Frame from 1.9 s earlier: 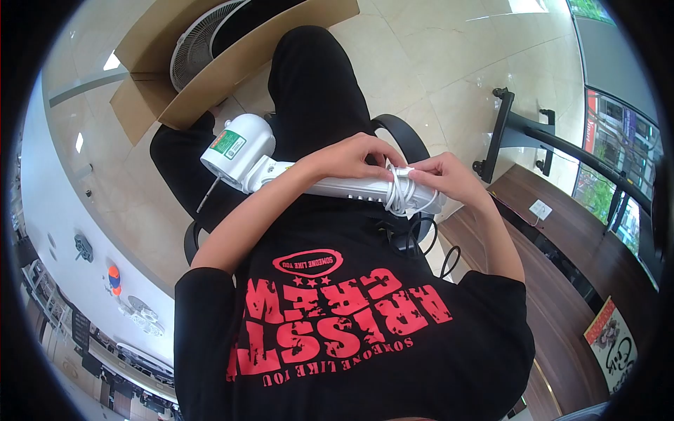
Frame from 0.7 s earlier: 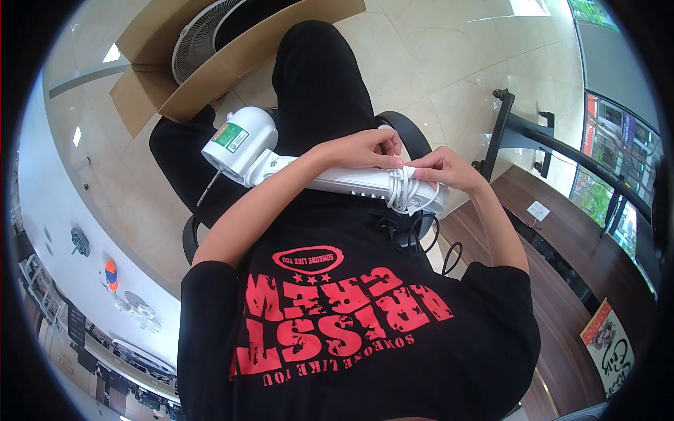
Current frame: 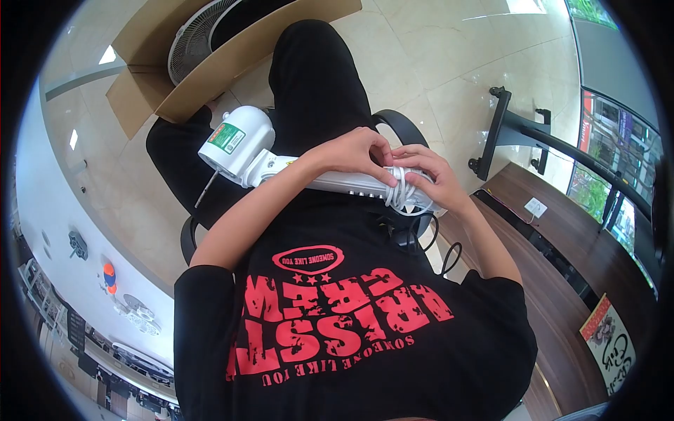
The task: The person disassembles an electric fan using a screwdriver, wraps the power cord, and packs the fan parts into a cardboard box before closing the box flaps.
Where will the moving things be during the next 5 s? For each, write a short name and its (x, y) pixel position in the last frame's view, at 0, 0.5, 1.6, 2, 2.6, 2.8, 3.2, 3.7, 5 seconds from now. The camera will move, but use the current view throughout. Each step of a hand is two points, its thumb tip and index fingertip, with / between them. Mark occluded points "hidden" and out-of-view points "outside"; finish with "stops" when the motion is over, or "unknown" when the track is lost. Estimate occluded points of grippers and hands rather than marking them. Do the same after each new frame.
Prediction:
white fan motor body with cord: (303, 173) (303, 174) (293, 169) (291, 161) (242, 98) (252, 61) outside outside (205, 31)
white round fan grille: (196, 40) (196, 40) (196, 40) (196, 40) (196, 40) (196, 40) (189, 43) (186, 44) (178, 53)
black and white round fan base: (244, 17) (244, 17) (244, 17) (244, 17) (244, 17) (244, 17) (244, 17) (239, 28) (282, 13)
left hand: (389, 185)/(384, 167) (392, 183)/(386, 165) (387, 145)/(368, 137) (333, 200)/(333, 151) (280, 137)/(274, 68) (114, 42)/(119, 19) (209, 27)/(193, 23) (210, 17)/(194, 17) (245, 51)/(227, 42)
right hand: (407, 178)/(395, 161) (410, 178)/(397, 166) (380, 214)/(370, 166) (380, 205)/(362, 162) (313, 132)/(291, 93) (311, 84)/(291, 47) (336, 17)/(323, 6) outside (227, 13)/(223, 21)

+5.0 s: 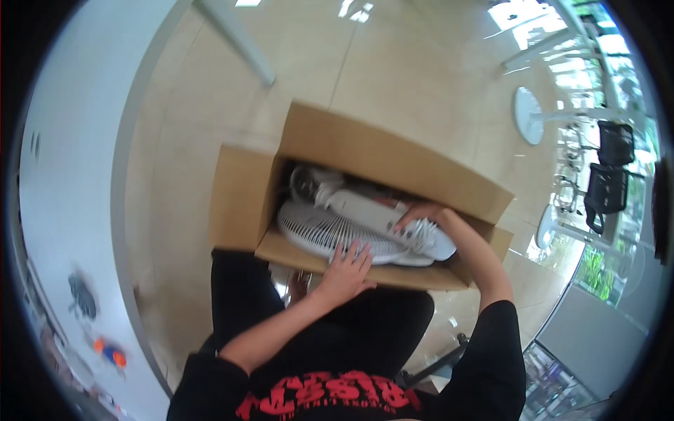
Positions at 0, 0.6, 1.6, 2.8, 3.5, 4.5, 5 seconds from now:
white fan motor body with cord: (363, 212) (361, 208) (354, 196) stops
white round fan grille: (337, 236) (346, 238) (334, 233) (343, 252) stops
black and white round fan base: (413, 256) (413, 259) (419, 253) (428, 285) hidden hidden hidden
left hand: (373, 288)/(369, 257) (375, 293)/(372, 262) (370, 286)/(370, 260) (404, 359)/(416, 314) unknown
right hand: (395, 232)/(378, 207) (374, 225)/(379, 199) (339, 201)/(348, 178) (386, 281)/(397, 261) (388, 323)/(404, 311) outside (129, 385)/(104, 380)

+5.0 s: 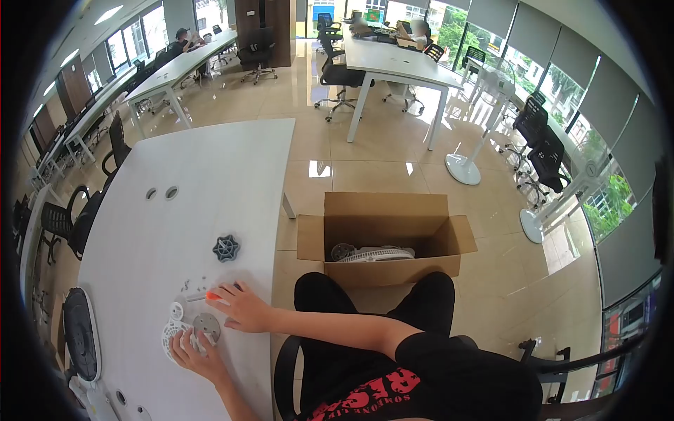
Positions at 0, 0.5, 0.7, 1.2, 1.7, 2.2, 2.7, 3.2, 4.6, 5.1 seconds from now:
orange and blue screwdriver: (214, 297) (227, 242) (237, 215) (235, 220) (243, 217) stops
dark gray star knob: (225, 248) (225, 248) (225, 248) (225, 248) (222, 250) (230, 267) (256, 308) (325, 300) hidden hidden
white slotted motor cover: (177, 340) (178, 340) (178, 339) (179, 334) (176, 331) (176, 335) (169, 334) (286, 304) (308, 316) (312, 321)
left hand: (197, 334)/(187, 332) (198, 332)/(172, 330) (199, 333)/(174, 330) (198, 334)/(175, 329) (180, 340)/(164, 338) (177, 343)/(163, 342) (161, 354)/(159, 326) (249, 301)/(273, 289) (285, 310)/(295, 302) (287, 315)/(300, 307)
right hand: (228, 323)/(209, 300) (240, 251)/(228, 239) (245, 224)/(234, 215) (230, 239)/(226, 223) (224, 265)/(213, 257) (225, 280)/(226, 248) (257, 298)/(244, 289) (313, 316)/(315, 278) (258, 323)/(233, 306) (205, 349)/(186, 337)

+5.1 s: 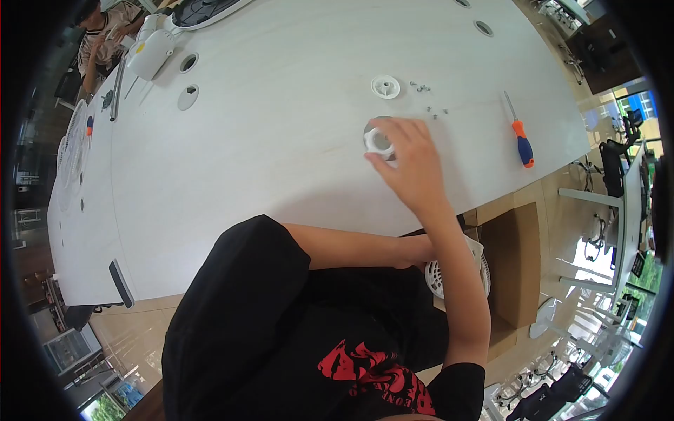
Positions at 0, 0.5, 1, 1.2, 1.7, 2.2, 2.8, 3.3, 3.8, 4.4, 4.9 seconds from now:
white slotted motor cover: (453, 274) (450, 270) (446, 271) (451, 268) (446, 269) (459, 264) (456, 264) (457, 261) (457, 263) (453, 267) (459, 253)
white plastic lock nut: (379, 142) (400, 103) (384, 89) (397, 108) (388, 133) (495, 234) (463, 270) (465, 278) (464, 263) hidden hidden
white round blade cap: (385, 86) (385, 86) (384, 84) (397, 105) (390, 130) (500, 233) (469, 271) (466, 285) (471, 282) (484, 235) hidden
left hand: (464, 253)/(465, 254) (464, 255)/(465, 250) (463, 251)/(462, 246) (465, 251)/(463, 248) (466, 246)/(464, 248) (467, 230)/(470, 248) (466, 236)/(465, 249) (470, 246)/(464, 245) (471, 241)/(465, 250) (463, 243)/(460, 242) (445, 241)/(447, 239)
right hand: (371, 157)/(375, 124) (391, 115)/(400, 82) (376, 99)/(382, 78) (387, 121)/(393, 96) (383, 148)/(390, 130) (481, 245)/(505, 232) (450, 280)/(474, 270) (463, 291)/(481, 267) (466, 290)/(485, 266) (500, 222)/(474, 212) (373, 170)/(382, 136)

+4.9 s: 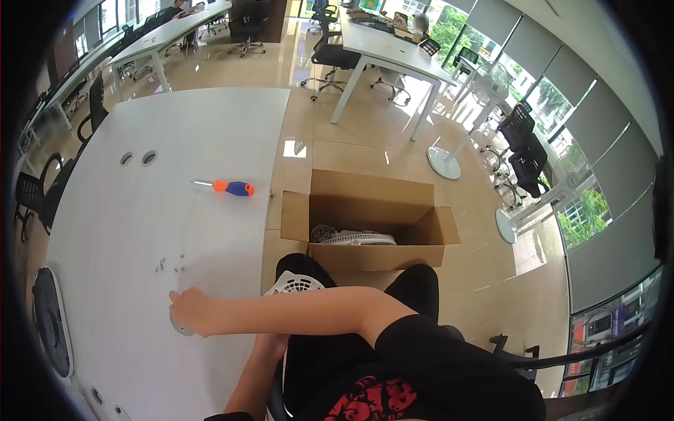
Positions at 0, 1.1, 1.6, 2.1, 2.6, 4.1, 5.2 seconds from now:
brown cardboard box: (371, 221) (371, 221) (371, 221) (371, 221) (371, 221) (371, 221) (409, 222)
white slotted motor cover: (297, 287) (304, 308) (297, 305) (299, 307) (296, 302) (334, 294) (410, 224)
white round blade cap: hidden hidden (312, 272) (308, 279) (315, 276) hidden (413, 230)
round gray metal plate: (183, 318) (182, 324) (292, 296) (295, 302) (290, 301) hidden hidden
left hand: (277, 301)/(283, 293) (281, 294)/(286, 286) (274, 291)/(286, 286) (270, 290)/(287, 285) (281, 293)/(284, 284) (328, 304)/(312, 295) (417, 231)/(408, 222)
right hand: (208, 331)/(185, 311) (196, 327)/(171, 307) (303, 291)/(289, 270) (299, 294)/(289, 280) (309, 290)/(302, 261) (349, 310)/(348, 287) (459, 228)/(457, 229)

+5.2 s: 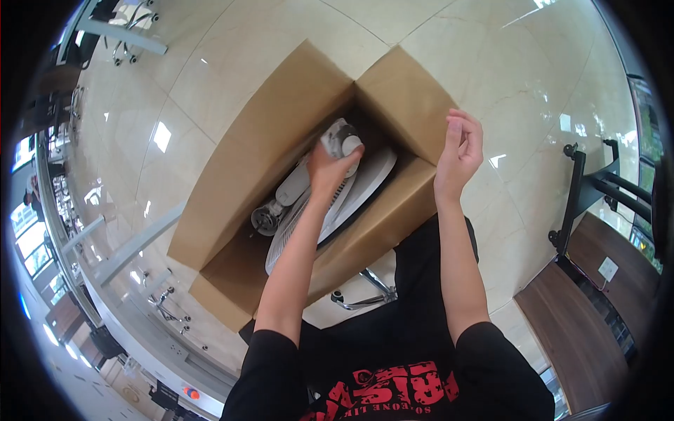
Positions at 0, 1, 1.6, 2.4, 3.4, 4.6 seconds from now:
brown cardboard box: (321, 189) (335, 174) (304, 192) (294, 175) (286, 182) (300, 191)
left hand: (360, 149)/(334, 131) (384, 138)/(379, 124) (210, 313)/(202, 312) (305, 316)/(278, 294) (240, 292)/(220, 285) (253, 285)/(230, 274)
right hand: (452, 119)/(448, 120) (444, 113)/(443, 112) (450, 142)/(457, 128) (378, 199)/(374, 175) (192, 219)/(179, 193) (274, 248)/(259, 225)

